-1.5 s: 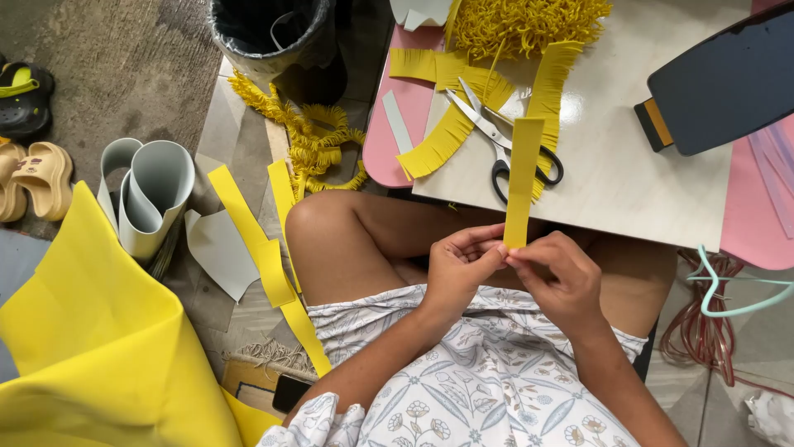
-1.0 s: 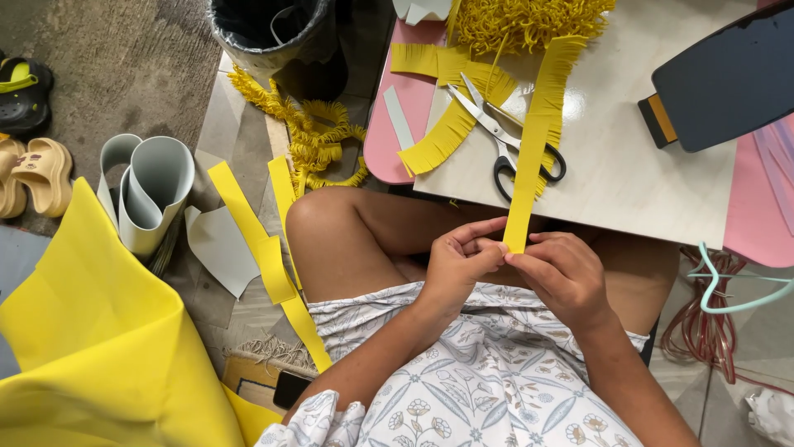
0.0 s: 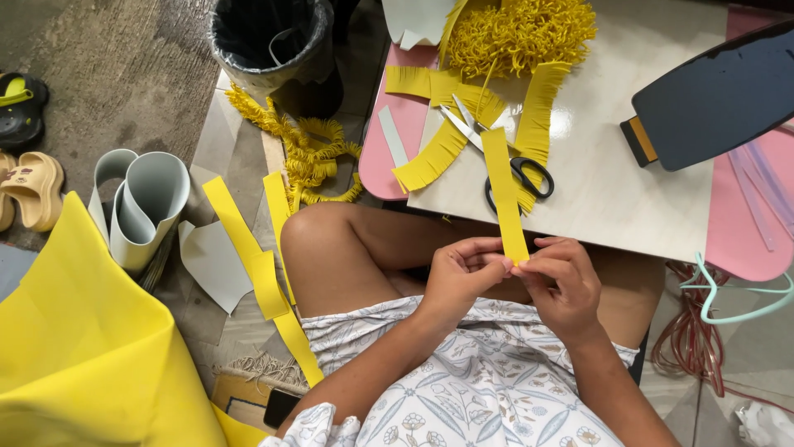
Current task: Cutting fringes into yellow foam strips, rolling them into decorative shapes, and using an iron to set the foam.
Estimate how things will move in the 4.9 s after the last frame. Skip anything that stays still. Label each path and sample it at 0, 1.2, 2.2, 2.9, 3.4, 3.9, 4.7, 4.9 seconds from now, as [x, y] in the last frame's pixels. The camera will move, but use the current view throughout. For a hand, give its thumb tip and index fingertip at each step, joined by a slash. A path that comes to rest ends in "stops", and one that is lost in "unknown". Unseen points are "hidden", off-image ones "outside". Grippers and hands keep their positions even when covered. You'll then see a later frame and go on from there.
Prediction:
folded plain yellow foam strip: [504, 195] [507, 204] [377, 220] [401, 204] [557, 155] [566, 158] stops
black-handled scissors: [483, 145] [483, 145] [483, 145] [483, 145] [483, 145] [504, 138] [682, 291] [697, 257]
left hand: [511, 267]/[506, 241] [508, 259]/[511, 242] [377, 215]/[408, 210] [402, 217]/[434, 219] [453, 218]/[444, 175] [437, 234]/[432, 196] [415, 228]/[412, 201] [421, 231]/[421, 205]
right hand: [514, 266]/[520, 262] [511, 256]/[516, 255] [479, 120]/[472, 114] [445, 254]/[455, 244] [590, 201]/[597, 198] [493, 186]/[494, 153] [656, 339]/[667, 317] [662, 292]/[682, 275]

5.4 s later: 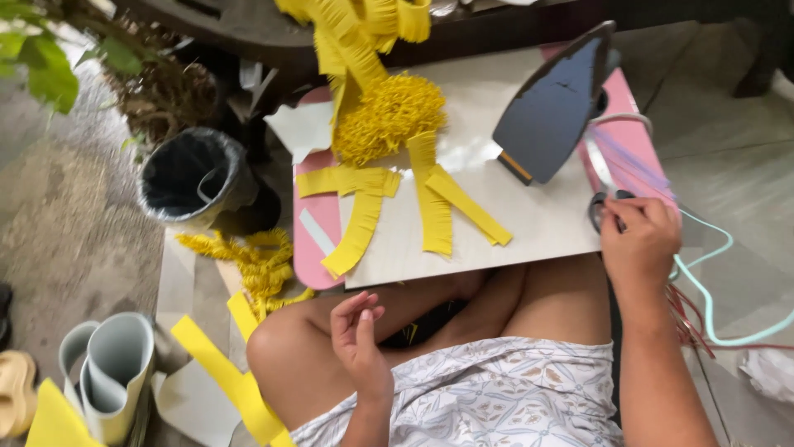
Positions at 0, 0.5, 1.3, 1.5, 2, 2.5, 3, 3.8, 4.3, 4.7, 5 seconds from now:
folded plain yellow foam strip: [469, 206] [469, 206] [469, 206] [450, 207] [458, 207] stops
black-handled scissors: [608, 187] [611, 182] [617, 185] [617, 185] [617, 185] [617, 185] [617, 185] [617, 185] [622, 191] [625, 211] [660, 231]
short fringed yellow foam piece: [360, 180] [360, 180] [360, 180] [360, 180] [360, 180] [360, 180] [342, 184] [450, 183] [514, 174] [518, 172] [524, 165]
curved fringed yellow foam strip: [361, 230] [361, 230] [361, 230] [362, 231] [368, 245] [359, 249] [359, 254] [374, 251] stops
left hand: [367, 314]/[364, 295] [368, 311]/[367, 296] [334, 283]/[317, 258] [359, 289]/[344, 268] [402, 313]/[400, 297] [315, 209]/[312, 206] [341, 202]/[327, 179] [442, 195]/[439, 189] [497, 184]/[500, 182] [502, 185]/[498, 177] [507, 182]/[489, 179]
right hand: [613, 212]/[609, 204] [615, 207]/[612, 197] [479, 238]/[482, 217] [462, 244]/[462, 226] [420, 278]/[411, 252] [407, 297]/[388, 273] [413, 294]/[394, 271] [593, 227]/[596, 215] [625, 229]/[641, 205] [636, 251]/[644, 230] [665, 277]/[673, 245]

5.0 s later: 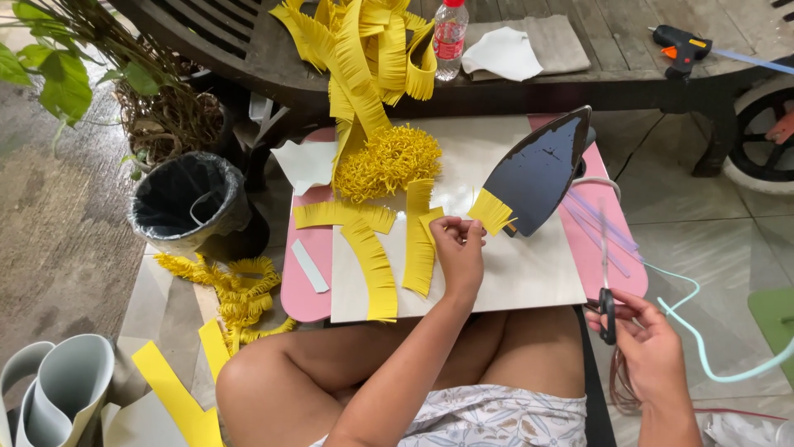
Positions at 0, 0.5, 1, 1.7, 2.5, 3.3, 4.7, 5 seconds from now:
black-handled scissors: [605, 281] [547, 274] [542, 255] [551, 257] [550, 254] [545, 256] [537, 255] [542, 250]
short fringed yellow foam piece: [491, 211] [500, 216] [497, 215] [511, 215] [506, 214] [498, 214] stops
left hand: [476, 225]/[461, 221] [485, 225]/[478, 227] [491, 229]/[484, 227] [492, 230]/[487, 225] [495, 231]/[487, 226] [488, 233]/[482, 222] stops
right hand: [609, 322]/[615, 294] [567, 308]/[561, 291] [579, 290]/[572, 278] [586, 285]/[577, 279] [583, 281]/[575, 275] [577, 281]/[570, 276] [567, 282]/[565, 278] [572, 276]/[570, 269]

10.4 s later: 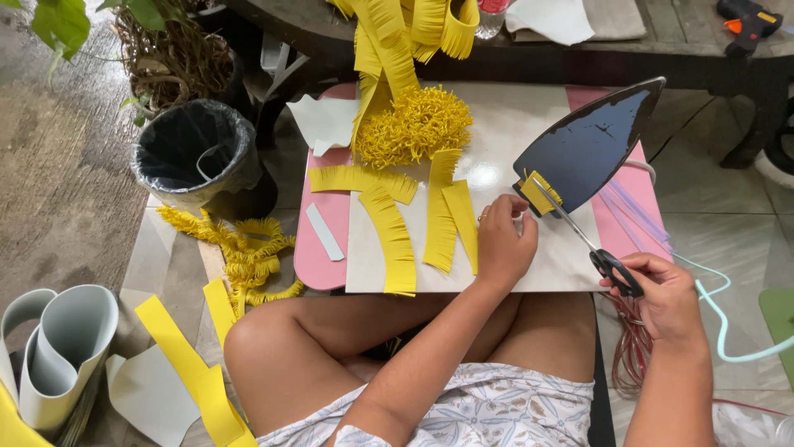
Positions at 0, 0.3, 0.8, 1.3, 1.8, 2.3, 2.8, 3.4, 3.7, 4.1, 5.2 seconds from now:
black-handled scissors: [582, 237] [584, 238] [584, 239] [578, 242] [578, 239] [582, 238] [584, 237] [581, 246] [584, 268] [622, 287] [590, 254]
short fringed yellow foam piece: [540, 192] [541, 193] [540, 192] [540, 193] [538, 192] [540, 192] [538, 193] [531, 201] [522, 215] [530, 215] [527, 305]
left hand: [527, 218]/[524, 208] [529, 219]/[525, 208] [528, 219]/[524, 207] [527, 219]/[523, 207] [528, 218]/[523, 205] [527, 218]/[522, 206] [522, 217]/[519, 204] [510, 208]/[509, 198] [483, 197]/[485, 186] [529, 206]/[512, 202] [505, 275]/[534, 279]
right hand: [621, 271]/[620, 266] [623, 270]/[620, 266] [624, 273]/[621, 268] [616, 272]/[612, 268] [616, 273]/[613, 267] [621, 271]/[617, 266] [622, 271]/[618, 266] [619, 276]/[615, 270] [628, 300]/[621, 296] [674, 334]/[668, 324] [581, 274]/[557, 278]

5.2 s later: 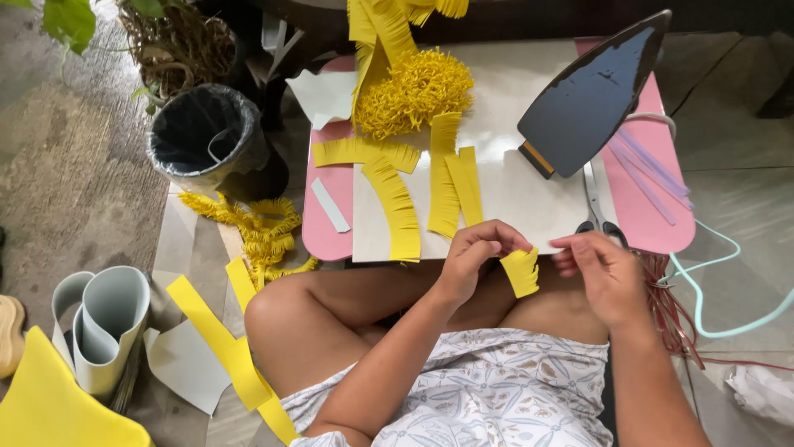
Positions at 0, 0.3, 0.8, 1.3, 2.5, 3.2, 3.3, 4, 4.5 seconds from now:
short fringed yellow foam piece: [521, 271] [491, 259] [470, 250] hidden hidden [459, 231] [459, 233] [458, 248] [471, 250]
left hand: [498, 243]/[527, 245] [494, 247]/[485, 218] [460, 231]/[453, 252] [454, 234]/[447, 258] [456, 222]/[449, 247] [429, 209]/[431, 234] [435, 210]/[433, 237] [426, 216]/[433, 240] [469, 233]/[456, 246]
right hand: [577, 238]/[554, 244] [502, 248]/[500, 242] [487, 208]/[467, 235] [454, 220]/[465, 254] [443, 208]/[467, 243] [448, 223]/[459, 238] [426, 229]/[456, 248] [551, 191]/[497, 205] [469, 181]/[469, 218]

